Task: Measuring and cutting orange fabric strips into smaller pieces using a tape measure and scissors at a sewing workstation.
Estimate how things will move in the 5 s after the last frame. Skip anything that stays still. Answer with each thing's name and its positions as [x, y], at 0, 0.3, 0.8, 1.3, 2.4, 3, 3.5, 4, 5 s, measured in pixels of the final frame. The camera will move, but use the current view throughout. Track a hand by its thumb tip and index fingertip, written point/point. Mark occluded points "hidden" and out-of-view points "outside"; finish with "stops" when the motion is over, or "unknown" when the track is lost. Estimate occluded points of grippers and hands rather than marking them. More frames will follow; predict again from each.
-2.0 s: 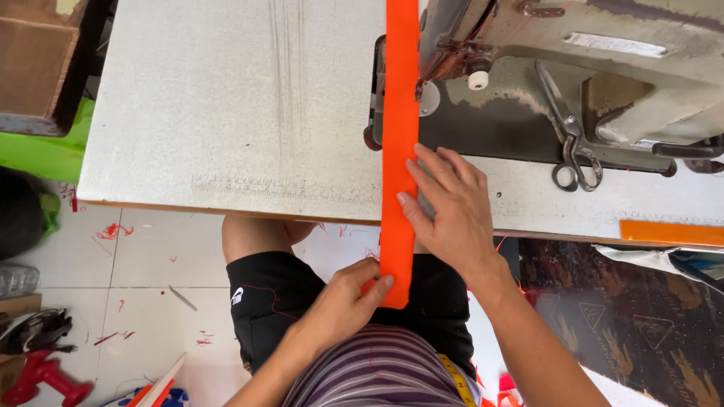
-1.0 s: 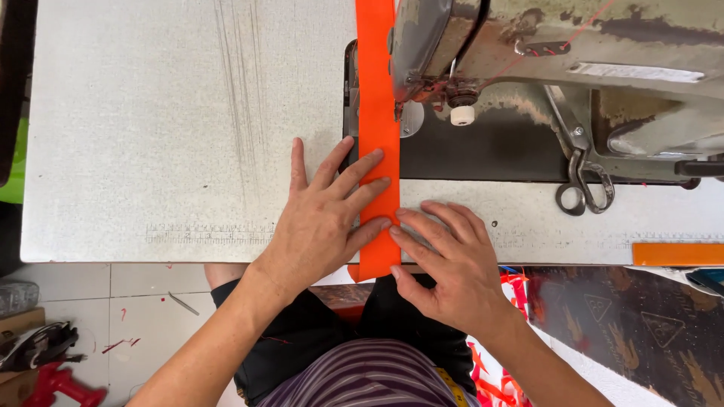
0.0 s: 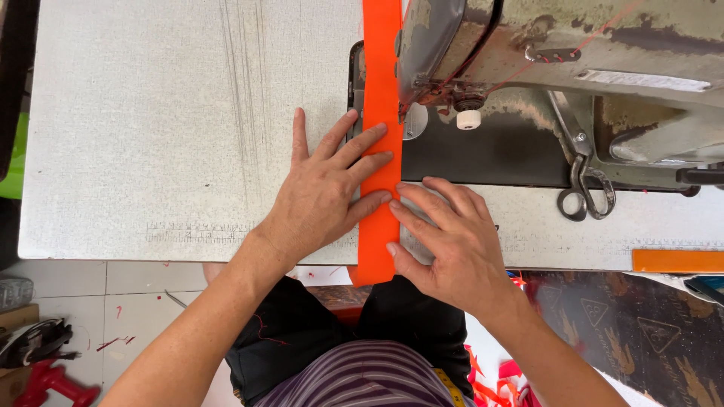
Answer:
long orange fabric strip: [382, 138] [382, 138] [380, 151] [379, 167] [380, 212] [384, 195] [382, 179] [381, 162] [380, 223]
left hand: [391, 193]/[389, 154] [392, 174]/[389, 137] [391, 138]/[388, 105] [369, 310]/[346, 286] [373, 334]/[357, 337] [394, 243]/[389, 205] [395, 208]/[389, 167] [392, 173]/[389, 133] [384, 372]/[360, 392]
right hand: [391, 240]/[392, 208] [393, 222]/[393, 189] [394, 187]/[394, 154] [386, 220]/[394, 172] [387, 272]/[393, 233] [394, 281]/[395, 242] [392, 247]/[397, 208] [392, 216]/[399, 178] [417, 271]/[422, 228]

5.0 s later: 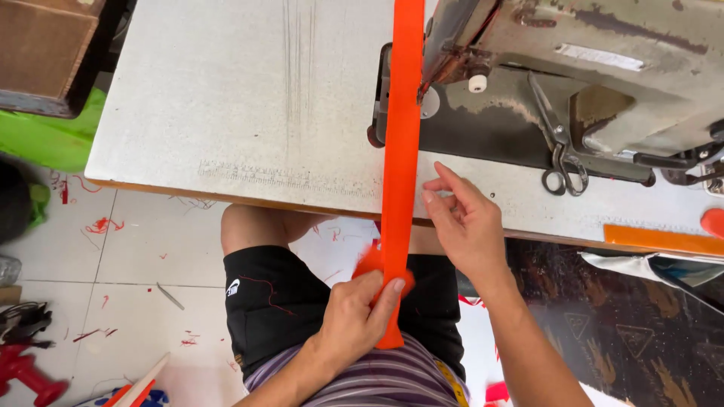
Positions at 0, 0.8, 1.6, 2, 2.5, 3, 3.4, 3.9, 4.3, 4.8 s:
long orange fabric strip: [402, 158] [400, 154] [407, 117] [406, 119] [404, 126] [402, 139] [403, 158] [402, 169] [402, 163] [403, 158]
left hand: [397, 283]/[373, 306] [391, 276]/[371, 296] [409, 167]/[406, 141] [410, 148]/[407, 121] [412, 127]/[408, 101] [389, 266]/[380, 278] [397, 287]/[374, 310] [372, 236]/[365, 244] [373, 205]/[367, 210] [410, 190]/[407, 169]
right hand: [429, 198]/[434, 166] [405, 192]/[413, 162] [410, 195]/[413, 167] [411, 175]/[416, 148] [411, 154]/[416, 128] [432, 209]/[431, 194] [402, 243]/[391, 245] [398, 240]/[395, 264] [389, 243]/[400, 266] [391, 247]/[405, 269]

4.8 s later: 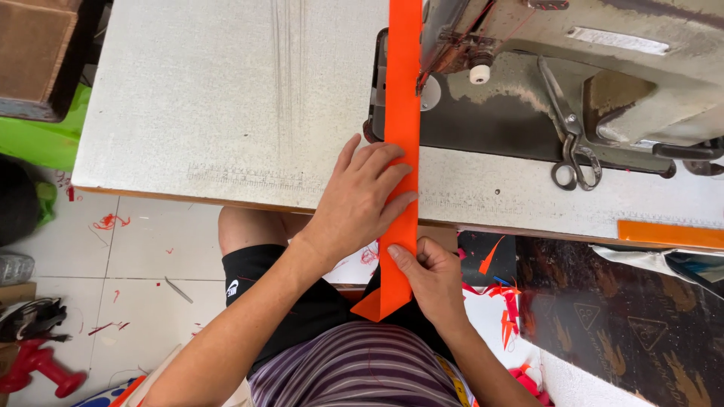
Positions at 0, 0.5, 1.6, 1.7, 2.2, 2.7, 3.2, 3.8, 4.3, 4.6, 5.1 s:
long orange fabric strip: [403, 156] [405, 140] [406, 122] [407, 123] [403, 120] [405, 133] [401, 154] [400, 162] [406, 121] stops
left hand: [411, 191]/[407, 169] [415, 196]/[411, 167] [414, 153]/[412, 120] [417, 148]/[413, 116] [414, 125]/[414, 96] [402, 153]/[390, 109] [400, 296]/[378, 313] [383, 232]/[382, 222] [409, 202]/[404, 165] [410, 192]/[406, 155] [411, 161]/[408, 126]
right hand: [392, 249]/[407, 271] [401, 241]/[418, 237] [407, 184]/[418, 153] [407, 181]/[419, 148] [407, 159]/[420, 129] [422, 171]/[429, 132] [406, 241]/[397, 243] [393, 240]/[398, 252] [405, 230]/[418, 210] [406, 222]/[414, 198] [410, 195]/[417, 174]

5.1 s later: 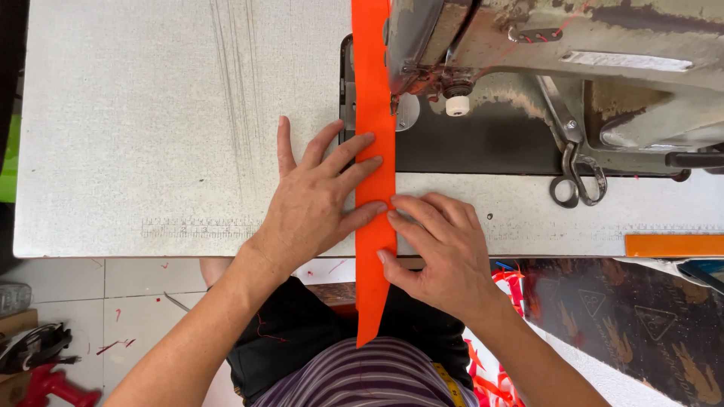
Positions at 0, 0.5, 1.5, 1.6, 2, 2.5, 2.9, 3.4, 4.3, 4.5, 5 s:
long orange fabric strip: [376, 158] [374, 151] [367, 152] [367, 153] [371, 153] [374, 147] [376, 134] [377, 117] stops
left hand: [382, 202]/[375, 161] [385, 171]/[375, 129] [372, 296]/[369, 274] [368, 303]/[365, 283] [341, 239]/[336, 218] [389, 231]/[379, 195] [387, 218]/[381, 178] [388, 181]/[383, 140] [383, 160]/[377, 124] [380, 159]/[374, 121] [387, 187]/[380, 153]
right hand: [383, 244]/[389, 219] [381, 218]/[391, 190] [386, 262]/[380, 280] [381, 264]/[379, 278] [373, 271]/[376, 286] [391, 266]/[405, 258] [387, 247]/[389, 220] [383, 219]/[394, 187] [386, 228]/[389, 201] [386, 229]/[389, 202] [391, 231]/[390, 207]

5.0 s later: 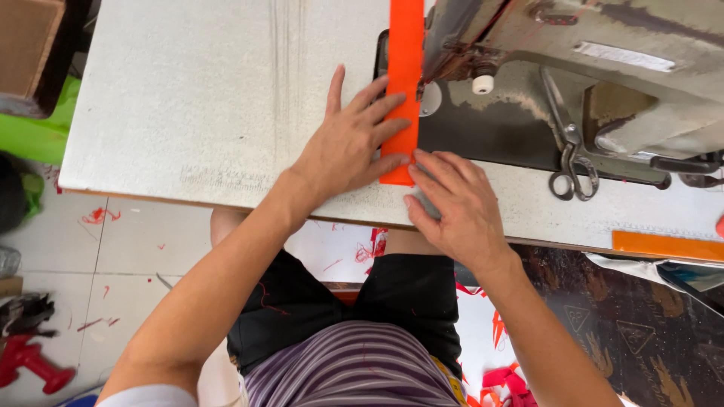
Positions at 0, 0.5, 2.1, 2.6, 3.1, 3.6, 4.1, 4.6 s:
long orange fabric strip: [403, 93] [407, 82] [407, 47] [405, 44] [379, 19] outside [217, 26] [290, 159]
metal tailor's scissors: [570, 135] [570, 135] [570, 135] [570, 135] [570, 135] [529, 191] [348, 176] [529, 189]
left hand: [408, 158]/[404, 128] [410, 167]/[404, 133] [409, 98]/[409, 63] [417, 25]/outside outside [217, 13]/[222, 31] [231, 55]/[232, 69] [300, 286]/[302, 248]

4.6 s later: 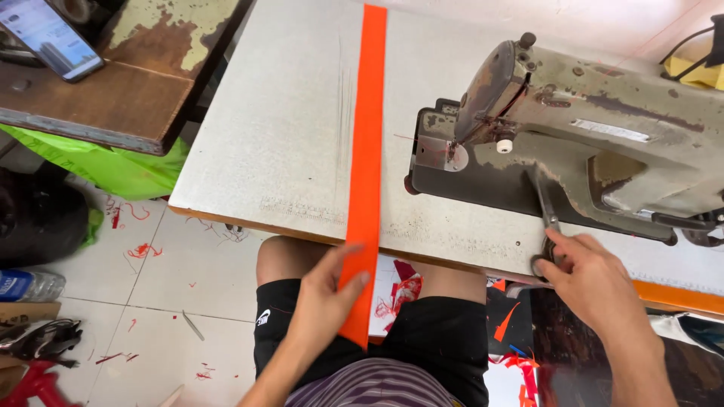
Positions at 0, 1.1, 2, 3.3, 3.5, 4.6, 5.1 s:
long orange fabric strip: [365, 175] [426, 121] [382, 130] [454, 127] [452, 128] [450, 173] [450, 173]
left hand: [364, 275]/[365, 248] outside [390, 77]/[358, 37] [446, 130]/[451, 100] [449, 115]/[450, 86] unknown
right hand: [543, 265]/[546, 235] [452, 305]/[454, 267] [402, 278]/[395, 236] [421, 229]/[446, 213] [424, 220]/[445, 203] [684, 333]/[688, 324] outside

